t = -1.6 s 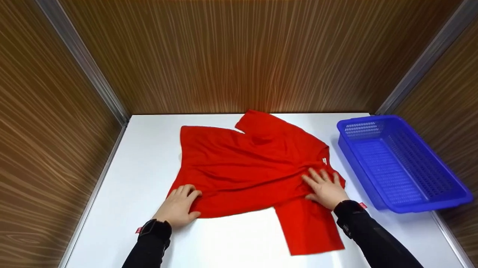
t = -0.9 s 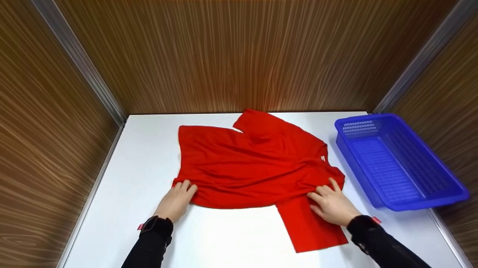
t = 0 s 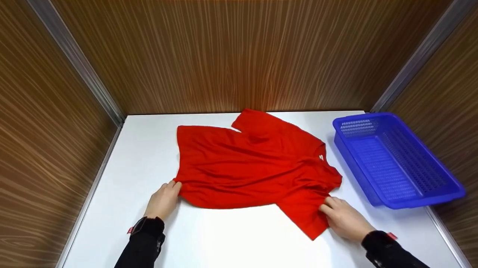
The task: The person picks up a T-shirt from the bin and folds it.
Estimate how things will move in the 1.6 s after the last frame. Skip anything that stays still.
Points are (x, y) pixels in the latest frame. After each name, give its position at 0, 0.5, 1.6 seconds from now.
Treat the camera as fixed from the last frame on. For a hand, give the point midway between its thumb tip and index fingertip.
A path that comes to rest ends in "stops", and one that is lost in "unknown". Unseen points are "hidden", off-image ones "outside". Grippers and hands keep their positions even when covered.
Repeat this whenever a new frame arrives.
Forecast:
left hand: (181, 190) (183, 186) (178, 178)
right hand: (327, 211) (336, 210) (373, 177)

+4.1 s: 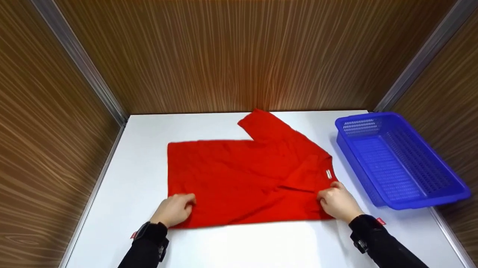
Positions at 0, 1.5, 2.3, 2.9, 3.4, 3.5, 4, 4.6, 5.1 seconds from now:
red T-shirt: (255, 181) (256, 193) (255, 194) (256, 194) (256, 197) stops
left hand: (197, 203) (196, 199) (187, 176) (183, 174) (183, 176) (183, 176) (184, 177) (190, 164) (190, 182)
right hand: (324, 198) (306, 192) (316, 165) (311, 158) (313, 161) (313, 162) (310, 163) (306, 153) (306, 178)

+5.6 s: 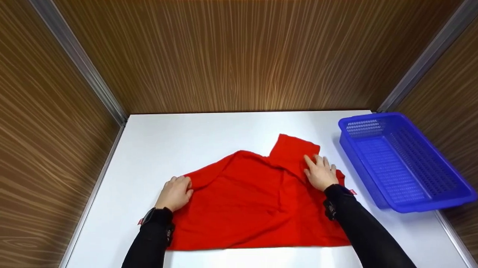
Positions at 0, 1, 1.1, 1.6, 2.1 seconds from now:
left hand: (193, 189) (195, 191) (195, 191) (194, 189) (187, 173)
right hand: (309, 161) (317, 163) (318, 164) (322, 159) (321, 146)

